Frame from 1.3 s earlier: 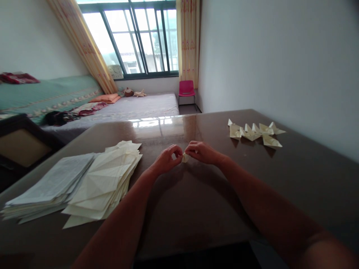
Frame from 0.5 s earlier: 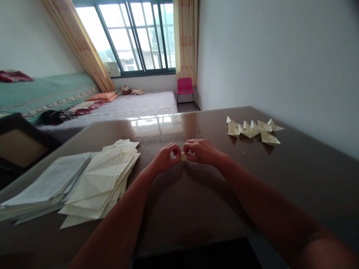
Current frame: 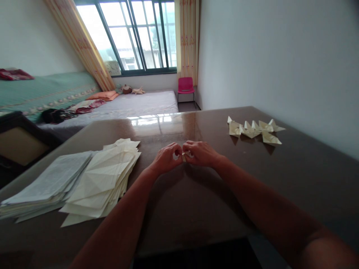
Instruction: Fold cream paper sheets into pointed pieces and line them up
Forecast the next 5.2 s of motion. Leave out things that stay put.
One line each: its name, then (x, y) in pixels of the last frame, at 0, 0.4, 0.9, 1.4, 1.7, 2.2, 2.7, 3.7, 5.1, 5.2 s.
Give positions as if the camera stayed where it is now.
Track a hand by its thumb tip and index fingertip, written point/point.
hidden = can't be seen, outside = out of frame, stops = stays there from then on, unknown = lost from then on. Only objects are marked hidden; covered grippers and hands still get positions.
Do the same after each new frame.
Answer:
folded cream paper piece: (184, 156) (185, 156) (182, 144) (182, 148) (183, 151) (183, 155) (185, 157) (183, 146) (182, 145) (182, 143)
left hand: (180, 157)/(180, 156) (177, 155)/(177, 154) (172, 145)/(170, 144) (179, 154)/(180, 147) (182, 155)/(184, 145) (185, 161)/(186, 152) (184, 156)/(184, 156) (181, 149)/(173, 148) (182, 147)/(176, 146) (181, 147)/(177, 146)
right hand: (187, 156)/(185, 153) (190, 153)/(190, 152) (192, 140)/(193, 141) (189, 148)/(186, 144) (185, 156)/(182, 147) (187, 157)/(186, 155) (187, 160)/(186, 156) (189, 147)/(194, 143) (187, 148)/(188, 143) (188, 147)/(186, 143)

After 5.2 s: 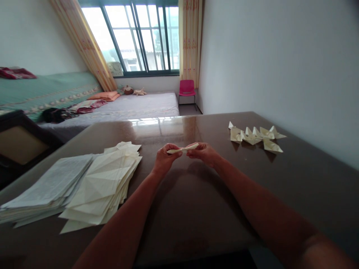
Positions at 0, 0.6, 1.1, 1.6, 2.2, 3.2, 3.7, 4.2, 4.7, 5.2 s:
folded cream paper piece: (184, 149) (185, 150) (189, 157) (188, 157) (190, 162) (225, 134) (238, 125) stops
left hand: (183, 153)/(178, 151) (182, 151)/(180, 150) (179, 162)/(180, 159) (184, 163)/(186, 165) (186, 164)/(189, 165) (186, 158)/(187, 154) (184, 158)/(185, 158) (184, 159)/(188, 158) (133, 161)/(121, 152) (125, 172)/(122, 169)
right hand: (189, 153)/(188, 149) (191, 152)/(190, 150) (198, 159)/(196, 153) (191, 158)/(191, 154) (189, 161)/(190, 161) unknown

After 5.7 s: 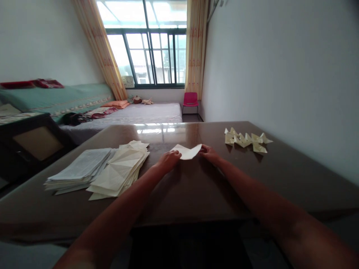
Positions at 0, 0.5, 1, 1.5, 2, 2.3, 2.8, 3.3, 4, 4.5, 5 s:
left hand: (176, 158)/(177, 160) (180, 167)/(180, 164) (176, 156)/(174, 148) (184, 162)/(188, 158) (185, 165)/(189, 159) (183, 163)/(185, 161) (180, 161)/(180, 163) (181, 164)/(186, 165) (174, 167)/(183, 166) (173, 168)/(182, 164) (174, 165)/(181, 162)
right hand: (198, 154)/(195, 146) (197, 158)/(195, 159) (193, 154)/(194, 146) (192, 153)/(192, 150) (192, 162)/(186, 159) (199, 160)/(197, 162) (195, 158)/(191, 152) (195, 166)/(190, 165) (189, 152)/(189, 154) (186, 152)/(188, 152) (185, 152)/(188, 153)

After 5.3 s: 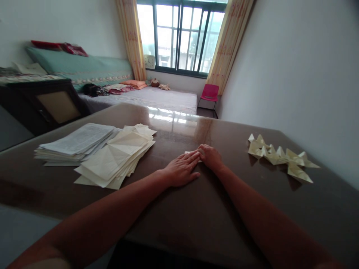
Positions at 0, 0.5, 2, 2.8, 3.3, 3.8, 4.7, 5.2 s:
creased cream paper sheet: (192, 154) (193, 155) (196, 156) (204, 148) (200, 162) (194, 156) stops
left hand: (199, 175)/(202, 157) (199, 177)/(200, 162) (192, 166)/(187, 170) (189, 160)/(191, 158) (192, 165)/(195, 164) (192, 165)/(192, 164) (180, 165)/(188, 166) (180, 164)/(188, 166)

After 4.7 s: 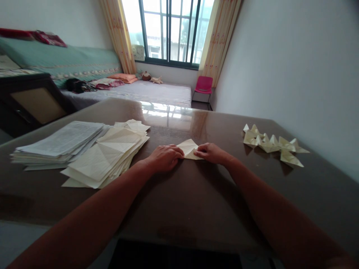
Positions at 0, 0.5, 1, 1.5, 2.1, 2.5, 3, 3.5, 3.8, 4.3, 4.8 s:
creased cream paper sheet: (189, 150) (189, 151) (188, 150) (189, 150) (189, 149) (191, 149) (192, 151) (190, 148) (190, 149) (195, 160) (194, 158)
left hand: (176, 159)/(185, 160) (177, 159)/(184, 160) (177, 159)/(186, 158) (179, 161)/(188, 160) (185, 163)/(192, 160) (186, 162)/(192, 161) (185, 161)/(192, 160) (180, 154)/(184, 149) (180, 154)/(185, 150) (192, 172)/(194, 173) (190, 162)/(185, 163)
right hand: (194, 154)/(200, 158) (194, 155)/(199, 161) (194, 153)/(199, 157) (194, 153)/(198, 156) (194, 153)/(195, 150) (198, 164)/(194, 158) (207, 162)/(205, 162) (204, 152)/(202, 153) (205, 150)/(201, 149) (202, 163)/(197, 161) (202, 164)/(198, 165)

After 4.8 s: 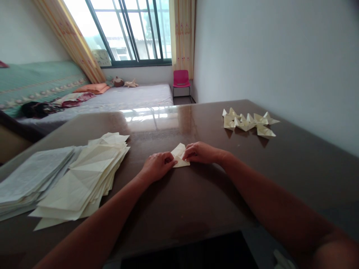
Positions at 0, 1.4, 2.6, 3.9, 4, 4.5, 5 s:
creased cream paper sheet: (179, 156) (178, 156) (180, 155) (182, 157) (182, 160) (186, 162) (179, 162)
left hand: (176, 161)/(172, 163) (175, 160)/(170, 163) (177, 169)/(183, 162) (177, 169)/(181, 164) (178, 169)/(181, 166) (194, 180)/(183, 168) (174, 171)/(177, 168)
right hand: (188, 159)/(184, 162) (183, 162)/(185, 161) (194, 169)/(191, 169) (186, 165)/(187, 163) (185, 167)/(186, 170) (182, 149)/(180, 148) (185, 159)/(180, 158)

